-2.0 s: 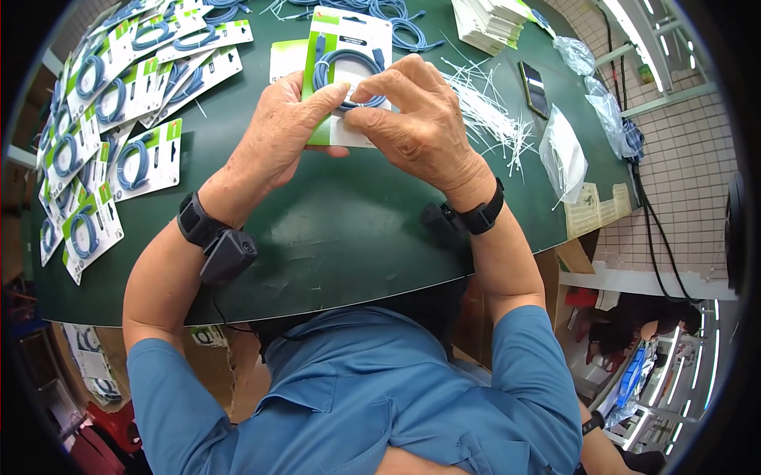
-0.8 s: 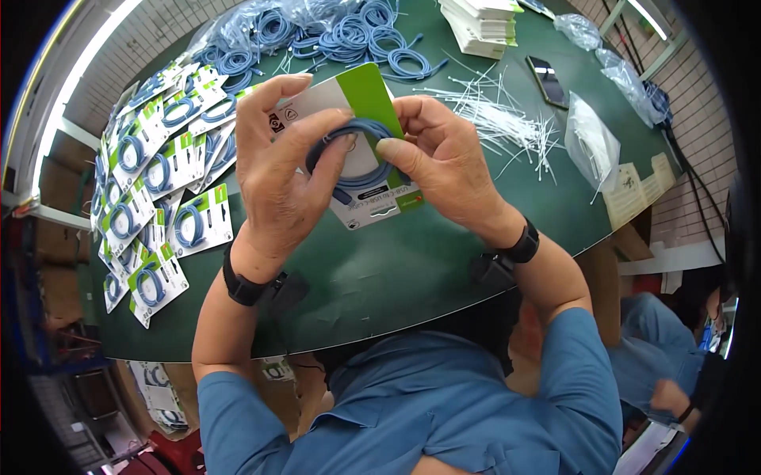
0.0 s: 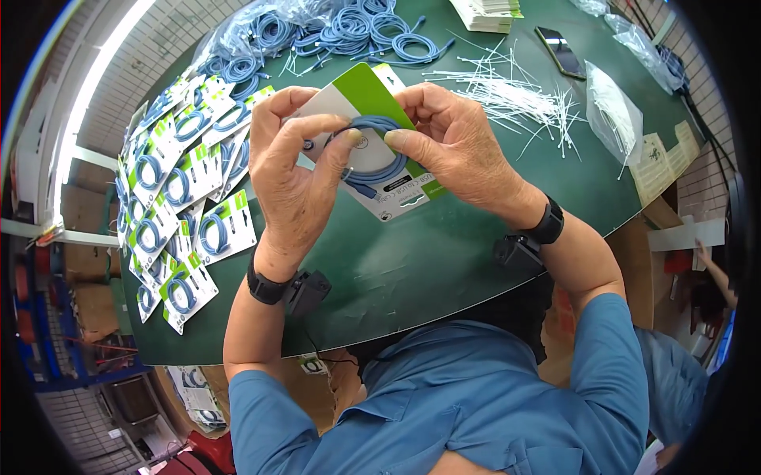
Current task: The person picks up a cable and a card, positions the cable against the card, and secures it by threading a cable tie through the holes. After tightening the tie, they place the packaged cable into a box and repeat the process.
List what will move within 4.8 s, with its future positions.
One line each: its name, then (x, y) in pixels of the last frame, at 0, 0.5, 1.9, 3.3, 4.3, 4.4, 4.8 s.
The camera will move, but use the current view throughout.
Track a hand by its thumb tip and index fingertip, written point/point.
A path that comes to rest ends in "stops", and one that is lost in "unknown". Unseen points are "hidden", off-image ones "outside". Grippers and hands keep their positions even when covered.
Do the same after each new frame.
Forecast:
packaging card with coiled blue cable: (369, 145) (370, 138) (326, 141) (355, 130) (336, 119) stops
white cable tie: hidden hidden hidden (418, 86) (420, 154) stops
left hand: (353, 139)/(333, 133) (315, 121)/(302, 89) (300, 132)/(298, 123) (359, 147)/(342, 139) (361, 152)/(336, 143) stops
right hand: (388, 140)/(380, 113) (393, 125)/(389, 109) (446, 107)/(445, 102) (425, 101)/(423, 92) (421, 162)/(425, 142) stops

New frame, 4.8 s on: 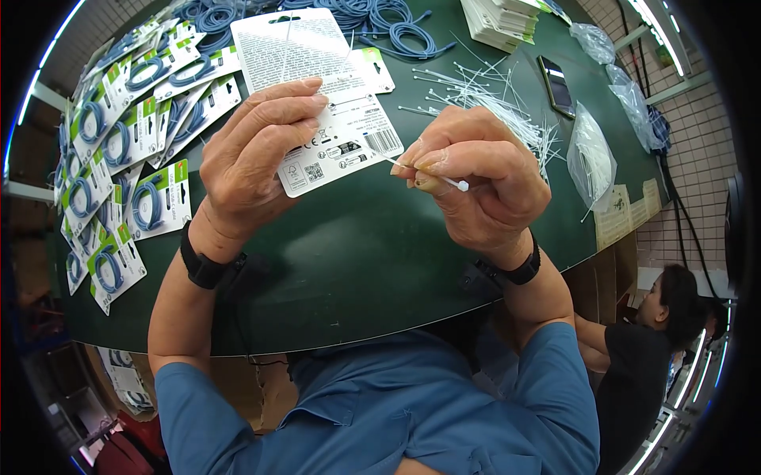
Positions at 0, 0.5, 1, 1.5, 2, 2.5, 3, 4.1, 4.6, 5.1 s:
packaging card with coiled blue cable: (315, 97) (319, 101) (320, 105) (322, 103) (372, 218) (355, 211) (318, 131) (329, 183) (349, 170) (347, 172)
white cable tie: (421, 172) (415, 165) (425, 153) (352, 143) (377, 176) (348, 219) (295, 100) (355, 188) (380, 208) (380, 225)
left hand: (334, 142)/(309, 127) (341, 147)/(317, 132) (348, 156)/(322, 141) (345, 160)/(335, 147) (358, 205)/(358, 204) (324, 181)/(315, 162) (266, 83)/(279, 65) (320, 177)/(318, 138) (325, 140)/(334, 117) (321, 140)/(329, 119)
right hand: (409, 176)/(430, 161) (400, 166)/(416, 151) (409, 158)/(426, 140) (369, 164)/(366, 157) (386, 205)/(384, 185) (360, 192)/(363, 182) (429, 98)/(436, 84) (347, 176)/(353, 179) (352, 193)/(367, 194) (342, 215)/(365, 209)

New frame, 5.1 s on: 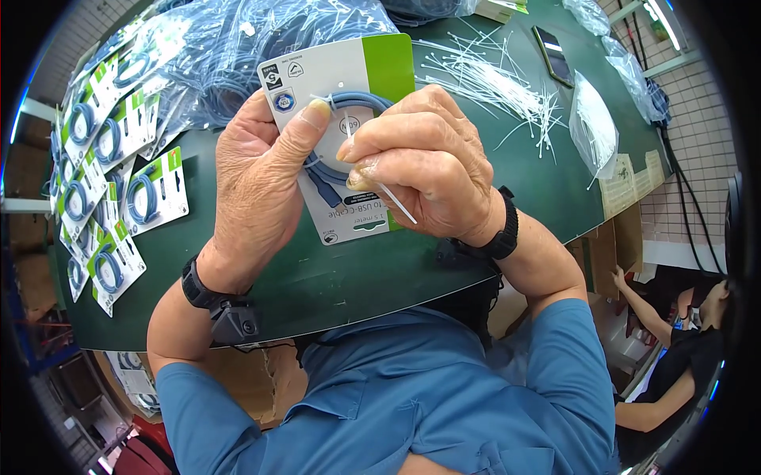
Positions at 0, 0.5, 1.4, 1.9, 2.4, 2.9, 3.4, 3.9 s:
packaging card with coiled blue cable: (345, 137) (347, 139) (351, 154) stops
white cable tie: (383, 188) (371, 181) (354, 109) (355, 112) (357, 111) (352, 111) (354, 123) (357, 134)
left hand: (315, 104)/(322, 84) (319, 107)/(327, 85) (332, 114)/(340, 88) (332, 117)/(339, 91) (334, 116)/(340, 90) (338, 120)/(344, 92) (343, 126)/(347, 102) (347, 136)/(347, 104)
right hand: (341, 182)/(366, 170) (344, 170)/(368, 163) (372, 144)/(350, 139) (374, 137)/(357, 136) (372, 134)/(355, 131) (369, 116)/(358, 111) (379, 134)/(363, 121) (415, 57)/(414, 37)

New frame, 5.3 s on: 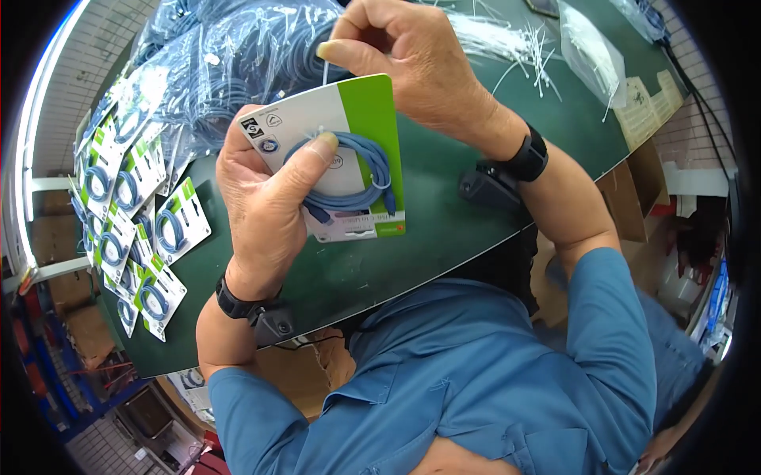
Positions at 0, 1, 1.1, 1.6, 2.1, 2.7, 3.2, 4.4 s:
packaging card with coiled blue cable: (337, 160) (324, 111) (328, 104) (348, 108) (346, 111) (352, 44) (274, 78) (98, 165)
white cable tie: (326, 74) (291, 75) (300, 62) (312, 61) (314, 68) hidden hidden hidden
plastic bag of blue cables: (244, 65) (244, 65) (244, 65) (244, 65) (244, 65) (244, 65) (244, 65) (259, 69)
left hand: (320, 142)/(301, 109) (286, 95)/(280, 74) (305, 108)/(297, 78) (312, 122)/(320, 91) (334, 140)/(317, 86) (280, 94)/(272, 71) (221, 156)/(245, 140) (194, 99)/(184, 102)
right hand: (331, 58)/(330, 44) (323, 76)/(312, 66) (331, 65)/(321, 54) (321, 73)/(328, 66) (333, 67)/(333, 58) (420, 6)/(409, 4) (365, 46)/(357, 50) (353, 60)/(356, 49)

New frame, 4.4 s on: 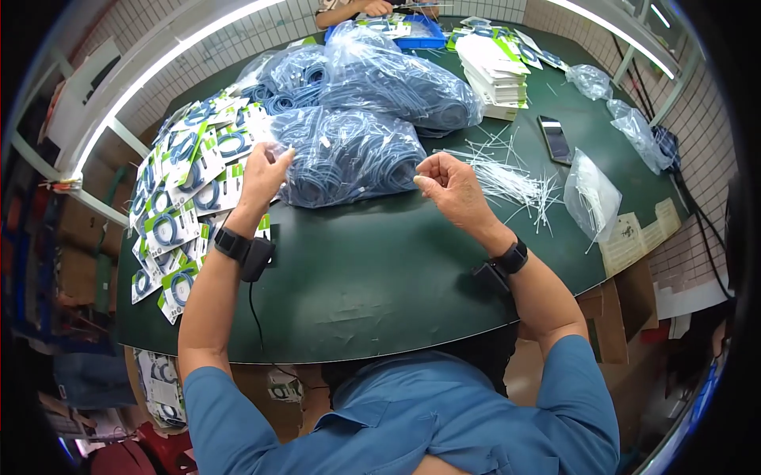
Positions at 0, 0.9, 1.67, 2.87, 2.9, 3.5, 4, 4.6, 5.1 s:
plastic bag of blue cables: (345, 154) (319, 109) (286, 92) (269, 84) stops
large plastic bag of blue cables: (398, 83) (411, 73) (406, 66) hidden hidden (412, 82) stops
blank green and white cards: hidden (371, 161) (371, 161) (371, 161) (371, 161) (371, 161) (366, 165) (359, 186) (365, 175)
left hand: (293, 155)/(281, 151) (265, 52)/(262, 33) (245, 60)/(241, 68) (336, 153)/(327, 147) (338, 155)/(329, 150) (369, 206)/(366, 184) (362, 186)/(359, 166) (346, 142)/(325, 122) (308, 90)/(309, 91)
right hand: (417, 179)/(420, 171) (380, 101)/(370, 74) (398, 100)/(386, 76) (353, 123)/(336, 120) (353, 128)/(336, 125) (350, 130)/(316, 121) (377, 163)/(377, 150) (365, 188)/(370, 167) (377, 182)/(375, 168)

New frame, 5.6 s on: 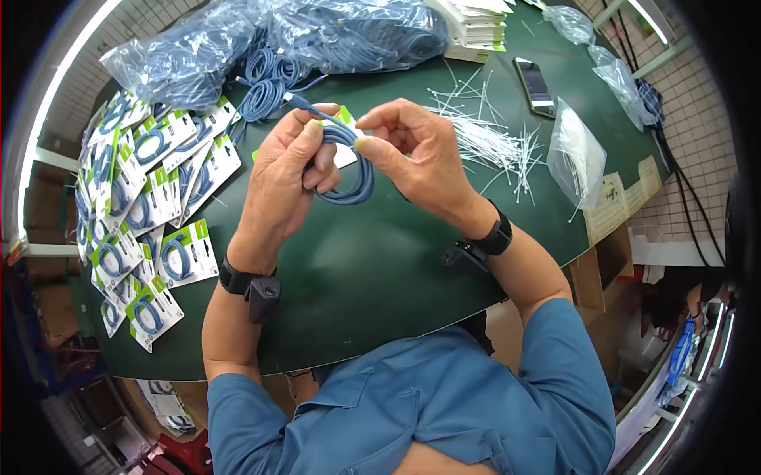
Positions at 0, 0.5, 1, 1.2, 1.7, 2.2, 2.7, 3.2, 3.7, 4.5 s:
coiled blue cable: (339, 164) (340, 181) (311, 160) (321, 179) (351, 188) (332, 166) (336, 188) (358, 210) (346, 217) (357, 215)
left hand: (315, 121)/(338, 116) (327, 134)/(347, 131) (312, 153)/(323, 145) (335, 176)/(333, 175) (354, 189)/(333, 192) (291, 154)/(316, 135) (301, 148)/(336, 144) (336, 171)/(357, 165) (348, 195)/(348, 178) (362, 197)/(361, 191)
right hand: (358, 143)/(360, 130) (357, 166)/(356, 161) (380, 134)/(372, 142) (385, 120)/(355, 166) (389, 130)/(347, 154) (369, 137)/(335, 155) (356, 165)/(342, 198) (370, 191)/(364, 229) (359, 219)/(378, 235) (361, 207)/(381, 225)

